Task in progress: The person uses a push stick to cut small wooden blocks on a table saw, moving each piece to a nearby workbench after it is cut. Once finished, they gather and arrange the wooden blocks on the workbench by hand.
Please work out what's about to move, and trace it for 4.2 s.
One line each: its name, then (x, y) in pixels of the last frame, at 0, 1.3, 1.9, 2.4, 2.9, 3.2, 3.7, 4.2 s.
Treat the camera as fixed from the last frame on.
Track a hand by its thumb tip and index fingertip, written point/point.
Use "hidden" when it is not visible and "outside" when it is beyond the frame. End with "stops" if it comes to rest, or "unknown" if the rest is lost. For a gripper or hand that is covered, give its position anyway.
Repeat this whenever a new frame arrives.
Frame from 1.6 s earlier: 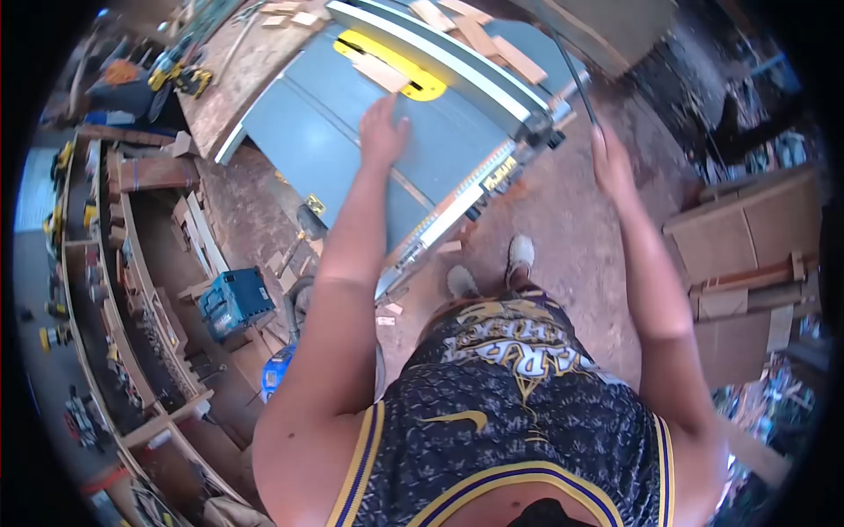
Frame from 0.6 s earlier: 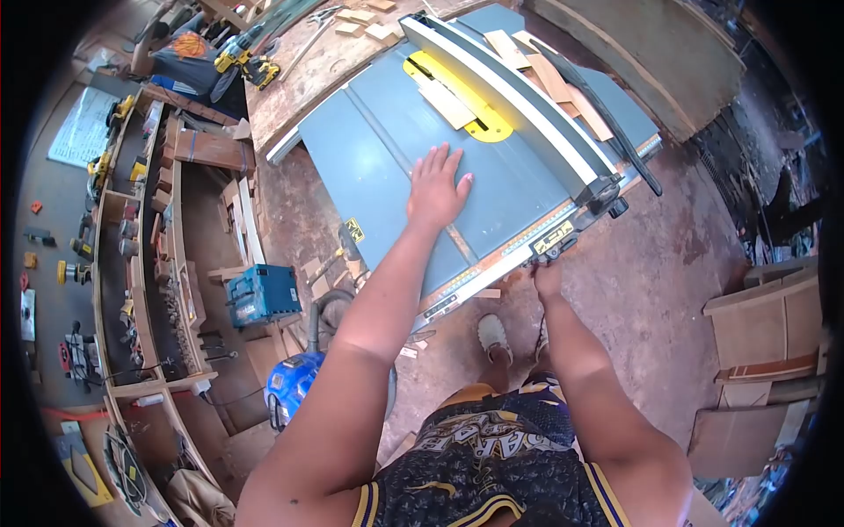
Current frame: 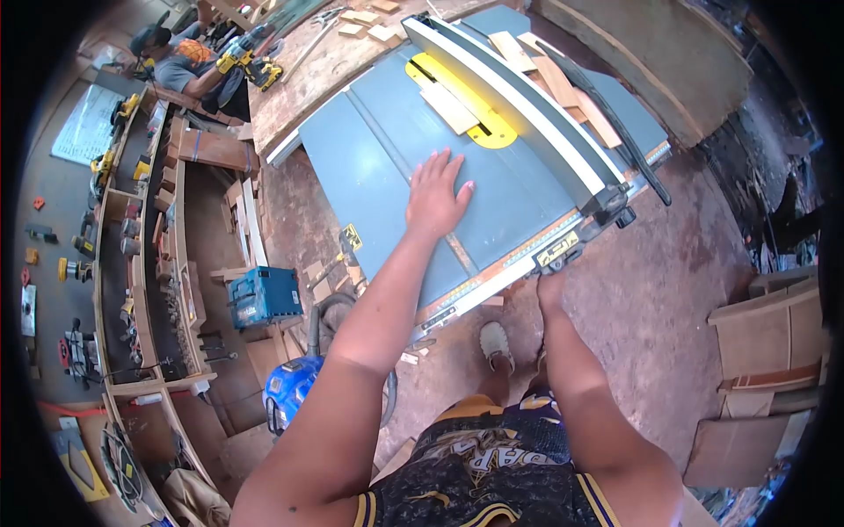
black push stick: (608, 116) (608, 116) (608, 116) (639, 111) (606, 229) (591, 217) (606, 223) (619, 242)
small wooden block: (448, 108) (461, 141) (524, 157) (524, 158) (519, 154) (516, 154) (526, 163) (556, 200)
left hand: (469, 187)/(459, 159) (471, 183)/(451, 173) (543, 183)/(527, 164) (527, 182)/(515, 166) (530, 180)/(519, 167) (528, 180)/(519, 162) (531, 190)/(517, 162) (541, 299)/(541, 295)
right hand: (546, 266)/(549, 254) (618, 315)/(620, 305) (678, 184)/(682, 163) (688, 204)/(685, 161) (679, 301)/(656, 261) (678, 290)/(639, 241) (678, 286)/(641, 238) (685, 300)/(637, 238)

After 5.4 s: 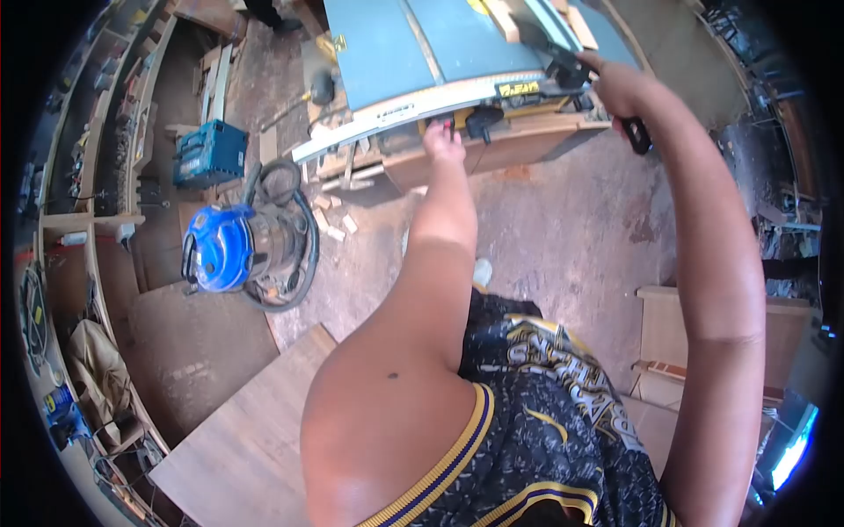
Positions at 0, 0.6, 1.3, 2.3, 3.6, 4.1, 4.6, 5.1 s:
black push stick: (580, 72) (558, 36) outside outside (651, 49) (652, 187) (657, 100) outside
small wooden block: (504, 21) (499, 7) outside outside outside stops
small wooden block: (580, 26) (580, 26) (580, 26) (580, 26) (580, 26) (580, 9) outside (393, 19)
left hand: (437, 123)/(434, 117) (450, 164)/(454, 158) (373, 46)/(361, 33) (374, 45)/(357, 28) (548, 18)/(553, 7) (582, 45)/(588, 38) (446, 9)/outside (385, 31)/(377, 22)
right hand: (600, 84)/(578, 55) (604, 74)/(569, 38) (576, 23)/outside outside (646, 105)/(649, 103) (630, 234)/(629, 227) (637, 180)/(647, 158) outside

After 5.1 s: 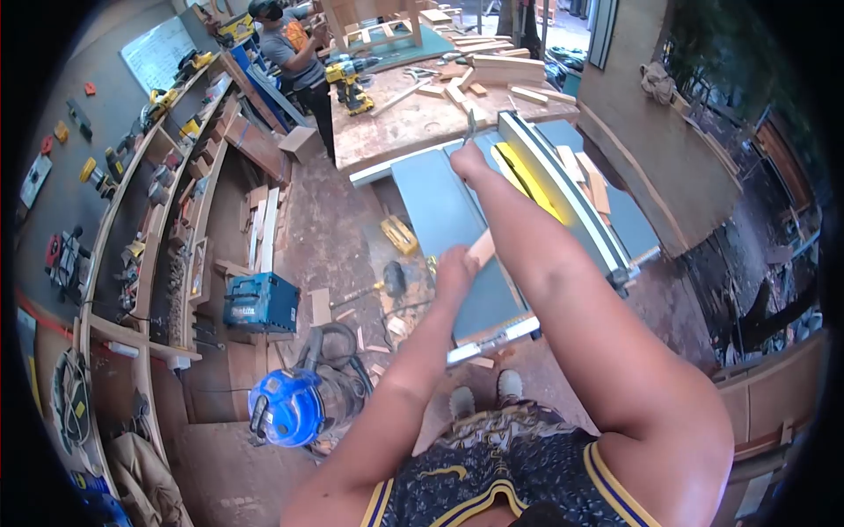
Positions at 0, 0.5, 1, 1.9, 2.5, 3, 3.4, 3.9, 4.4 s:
black push stick: (470, 132) (461, 120) (428, 122) (641, 322) (640, 300) (631, 289) (657, 303) (650, 322) (638, 299)
small wooden block: (481, 249) (482, 247) (483, 245) (573, 257) (572, 251) (583, 249) (564, 249) (567, 261) (588, 257)
left hand: (475, 261)/(466, 249) (475, 258)/(466, 250) (481, 263)/(473, 248) (576, 279)/(574, 260) (575, 272)/(572, 251) (572, 262)/(564, 241) (573, 265)/(562, 254) (566, 278)/(564, 255) (576, 271)/(570, 252)
right hand: (453, 154)/(462, 144) (425, 130)/(444, 127) (439, 153)/(439, 135) (671, 372)/(663, 343) (676, 343)/(658, 315) (668, 326)/(648, 301) (687, 348)/(680, 321) (679, 365)/(672, 339) (668, 341)/(656, 314)

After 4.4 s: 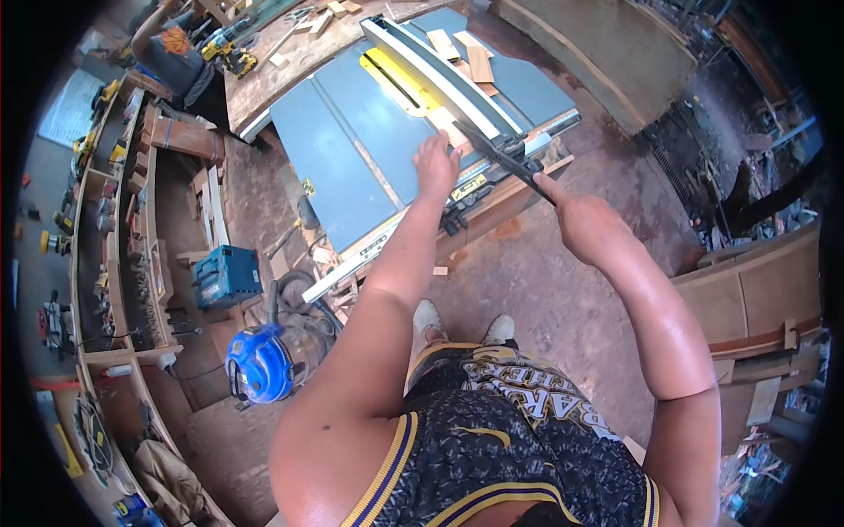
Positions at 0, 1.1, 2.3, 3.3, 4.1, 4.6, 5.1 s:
black push stick: (508, 162) (465, 125) (423, 85) outside (590, 116) (608, 172) (516, 185)
small wooden block: (450, 130) (413, 109) (377, 79) (295, 32) hidden hidden hidden
small wooden block: (480, 65) (480, 65) (480, 65) hidden (480, 60) (474, 80) (440, 141)
left hand: (457, 151)/(444, 133) (401, 200)/(401, 187) (424, 246)/(425, 244) (361, 206)/(358, 215) (502, 87)/(496, 75) (477, 83)/(472, 73) (447, 165)/(424, 149)
right hand: (568, 211)/(543, 177) (531, 157)/(489, 122) (474, 97)/(437, 78) (336, 0)/outside (604, 192)/(612, 166) (626, 245)/(627, 222) (560, 246)/(560, 214)

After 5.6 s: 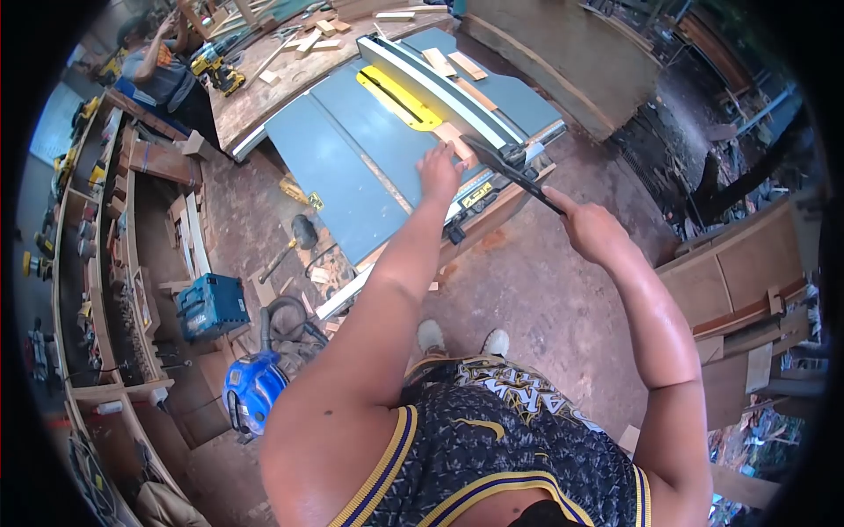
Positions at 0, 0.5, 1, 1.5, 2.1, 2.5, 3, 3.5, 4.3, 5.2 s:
black push stick: (517, 177) (511, 160) (484, 138) (461, 123) (430, 98) (403, 81) (367, 45) (318, 6) (601, 169) (563, 120)
small wooden block: (455, 144) (460, 134) (439, 118) (397, 121) (362, 101) (340, 89) (320, 52) hidden hidden hidden
small wooden block: (467, 66) (467, 66) (467, 66) (467, 66) (467, 66) hidden hidden hidden (464, 61) (446, 163)
left hand: (464, 166)/(452, 144) (456, 154)/(448, 140) (448, 153)/(440, 138) (448, 261)/(446, 258) (432, 249)/(424, 243) (427, 296)/(429, 287) (363, 221)/(366, 217) (369, 220)/(369, 225) (511, 72)/(499, 62) (460, 160)/(447, 147)
right hand: (572, 218)/(550, 190) (568, 193)/(537, 166) (543, 171)/(510, 144) (517, 138)/(479, 116) (480, 108)/(444, 92) (449, 83)/(420, 75) (396, 45)/(378, 47) (346, 16)/(336, 11) (607, 216)/(609, 204) (595, 168)/(588, 155)

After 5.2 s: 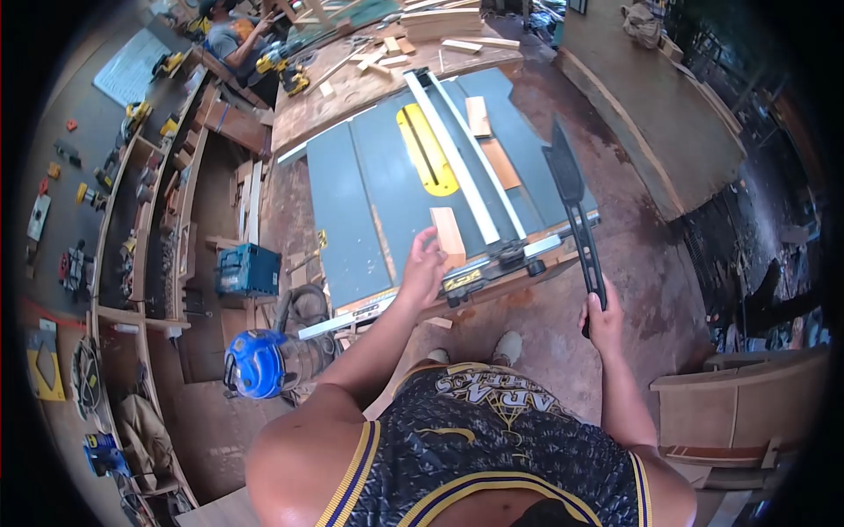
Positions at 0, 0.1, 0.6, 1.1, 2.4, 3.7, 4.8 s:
black push stick: (578, 224) (542, 219) (483, 288) (475, 291) (473, 290) (436, 222) (410, 170)
small wooden block: (448, 235) (444, 232) (450, 221) (431, 240) (395, 281) (352, 205) (350, 166)
left hand: (442, 248)/(438, 227) (445, 253)/(435, 230) (459, 243)/(454, 218) (460, 243)/(454, 218) (421, 296)/(422, 291) (420, 304)/(418, 300) (398, 337)/(398, 328)
right hand: (592, 294)/(595, 272) (566, 301)/(569, 278) (523, 363)/(525, 326) (517, 350)/(509, 312) (524, 348)/(507, 306) (477, 267)/(469, 232) (449, 204)/(437, 174)

